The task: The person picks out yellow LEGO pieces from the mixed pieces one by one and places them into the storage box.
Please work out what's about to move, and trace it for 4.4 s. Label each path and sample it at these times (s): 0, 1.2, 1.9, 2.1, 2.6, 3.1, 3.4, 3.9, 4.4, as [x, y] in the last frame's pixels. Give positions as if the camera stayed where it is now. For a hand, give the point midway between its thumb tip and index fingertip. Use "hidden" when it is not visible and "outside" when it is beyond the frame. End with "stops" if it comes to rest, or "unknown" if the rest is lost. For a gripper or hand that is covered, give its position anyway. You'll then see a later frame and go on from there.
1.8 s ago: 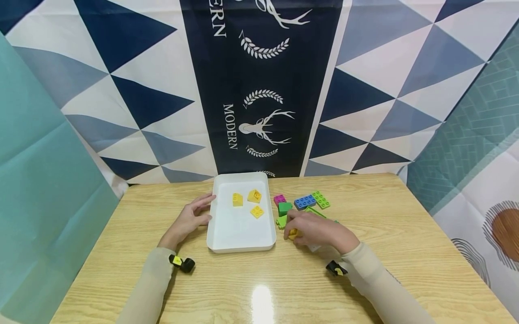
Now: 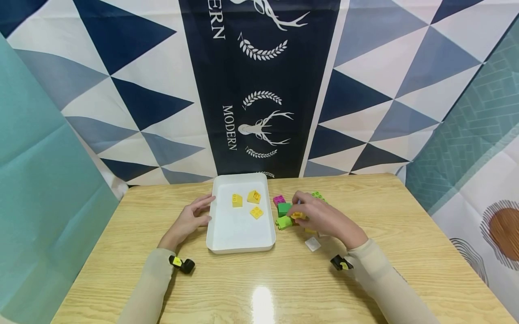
yellow LEGO brick: [298, 216] [294, 217] [291, 207] [291, 207] [286, 207] [278, 207] [273, 206] [268, 206] [260, 205]
right hand: [300, 221] [296, 222] [295, 214] [294, 213] [289, 213] [281, 213] [277, 212] [272, 213] [264, 211]

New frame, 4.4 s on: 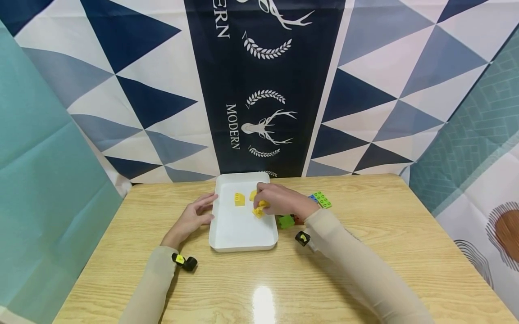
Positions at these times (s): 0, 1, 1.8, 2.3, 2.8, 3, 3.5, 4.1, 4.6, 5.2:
yellow LEGO brick: [263, 204] [247, 207] [240, 203] [241, 205] [240, 209] [240, 209] stops
right hand: [267, 211] [251, 215] [247, 210] [248, 214] stops

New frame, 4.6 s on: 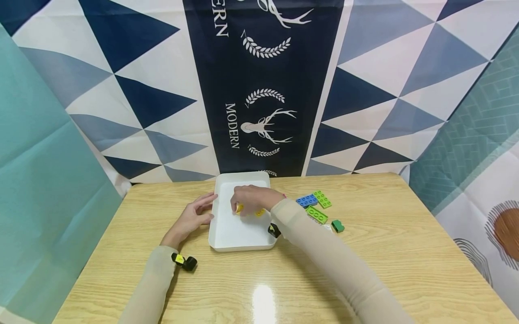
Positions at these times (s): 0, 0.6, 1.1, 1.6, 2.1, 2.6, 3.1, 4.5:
right hand: [246, 215] [246, 215] [244, 211] [246, 210] [253, 211] [262, 212] [268, 215] [296, 218]

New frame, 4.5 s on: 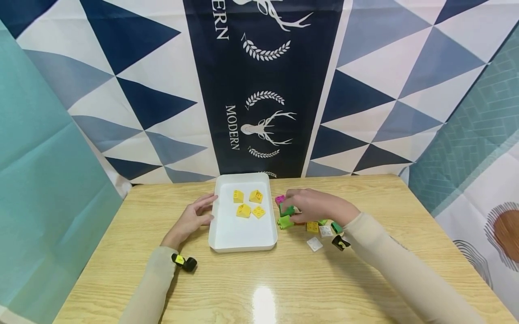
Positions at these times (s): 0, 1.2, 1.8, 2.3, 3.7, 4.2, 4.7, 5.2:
right hand: [295, 219] [310, 220] [314, 232] [314, 233] [318, 232] [317, 231] [317, 230] [315, 224]

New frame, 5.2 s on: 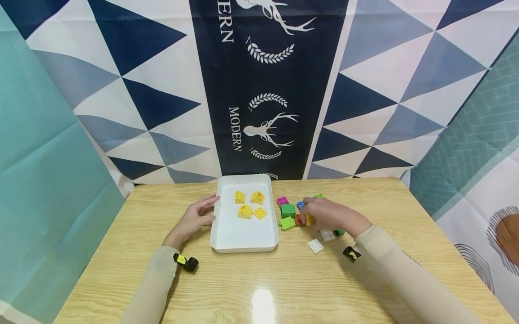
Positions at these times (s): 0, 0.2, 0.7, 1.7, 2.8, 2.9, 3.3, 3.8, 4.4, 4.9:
yellow LEGO brick: [311, 220] [310, 217] [310, 211] [301, 203] [283, 203] [281, 203] [273, 204] [263, 206] [255, 207] [254, 213]
right hand: [317, 226] [316, 223] [317, 215] [309, 209] [291, 209] [290, 209] [281, 210] [272, 213] [266, 216] [264, 221]

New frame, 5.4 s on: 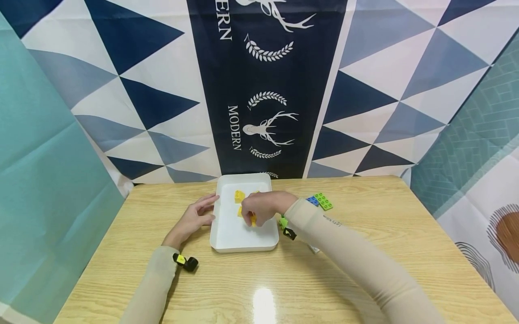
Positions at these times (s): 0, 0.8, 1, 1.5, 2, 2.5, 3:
right hand: [264, 225] [262, 233] [262, 234] [264, 233] [263, 234] [262, 235] [256, 233]

